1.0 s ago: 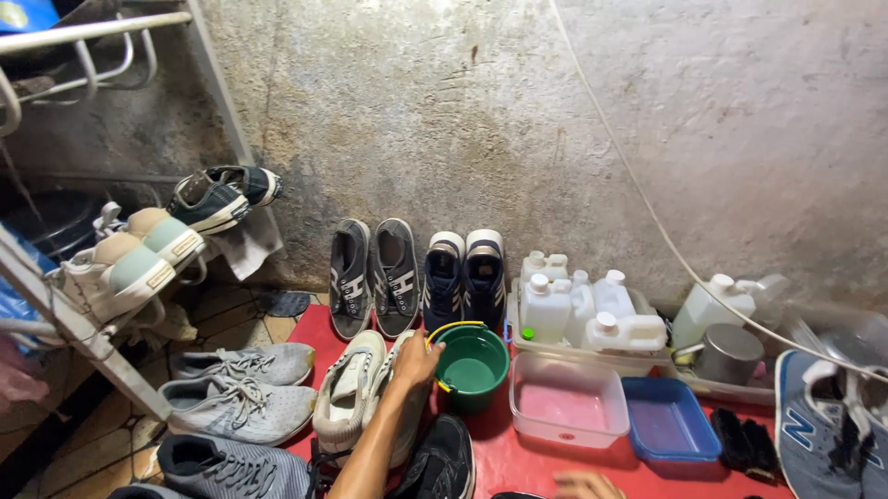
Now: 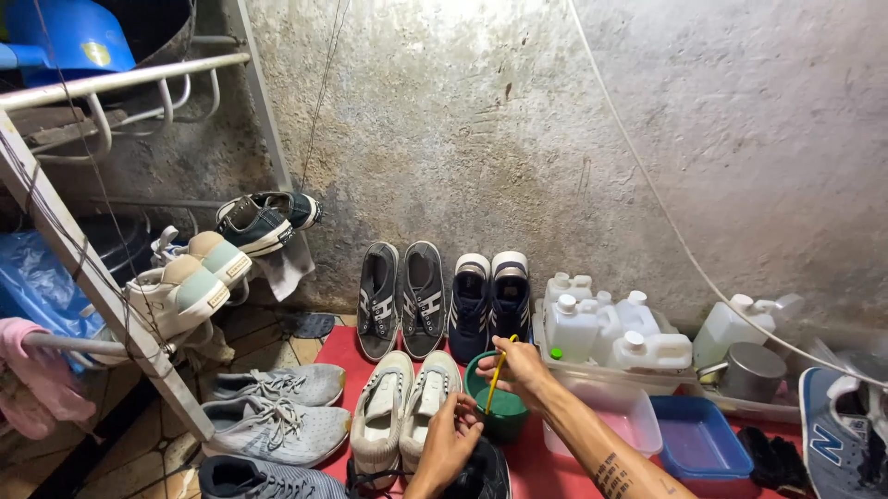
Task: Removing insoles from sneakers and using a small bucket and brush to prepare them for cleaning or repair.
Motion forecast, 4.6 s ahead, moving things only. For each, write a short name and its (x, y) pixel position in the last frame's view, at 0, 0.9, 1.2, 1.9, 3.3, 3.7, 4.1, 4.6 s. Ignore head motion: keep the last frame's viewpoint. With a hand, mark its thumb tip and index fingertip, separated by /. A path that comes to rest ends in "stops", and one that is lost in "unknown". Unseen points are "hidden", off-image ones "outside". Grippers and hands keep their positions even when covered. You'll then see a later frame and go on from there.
small green bucket with yellow handle: (497, 394) (523, 376) (543, 382) (554, 374) (571, 365) (572, 364) (576, 363) (591, 369)
left hand: (477, 425)/(477, 409) (486, 384)/(497, 383) (495, 374)/(509, 380) (538, 364)/(499, 363) (585, 358)/(520, 345) (586, 360)/(522, 342) (593, 360)/(528, 343) (587, 354)/(530, 356)
right hand: (495, 340)/(489, 349) (518, 307)/(518, 319) (539, 309)/(539, 325) (574, 308)/(569, 325) (607, 309)/(602, 326) (612, 308)/(605, 327) (618, 308)/(610, 327) (625, 302)/(615, 320)

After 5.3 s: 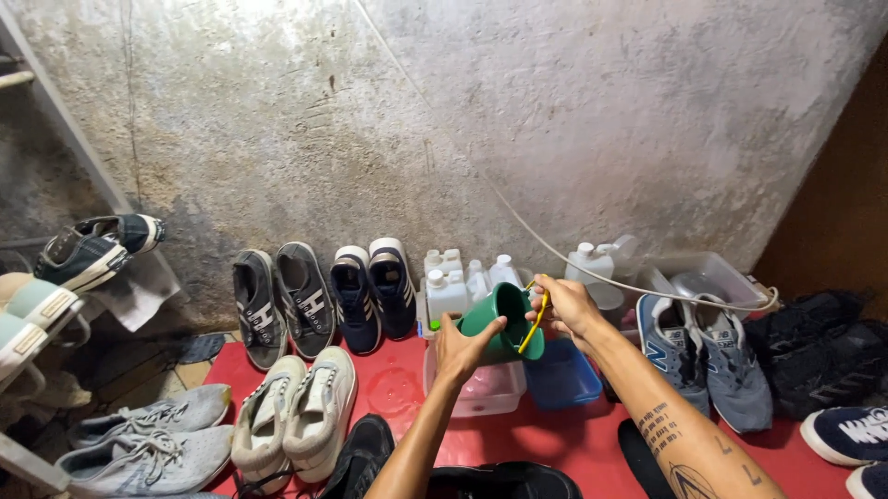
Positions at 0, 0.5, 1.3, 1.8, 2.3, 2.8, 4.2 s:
small green bucket with yellow handle: (502, 324) (521, 327) (527, 317) (545, 312) (564, 318) (527, 332) (371, 360)
left hand: (508, 318)/(459, 317) (543, 327)/(486, 319) (567, 332)/(508, 307) (585, 342)/(533, 297) (600, 367)/(583, 314) (549, 350)/(494, 324) (353, 372)/(319, 361)
right hand: (537, 275)/(536, 291) (566, 290)/(564, 304) (588, 301)/(586, 314) (600, 315)/(600, 326) (610, 348)/(606, 356) (596, 339)/(600, 354) (410, 337)/(424, 328)

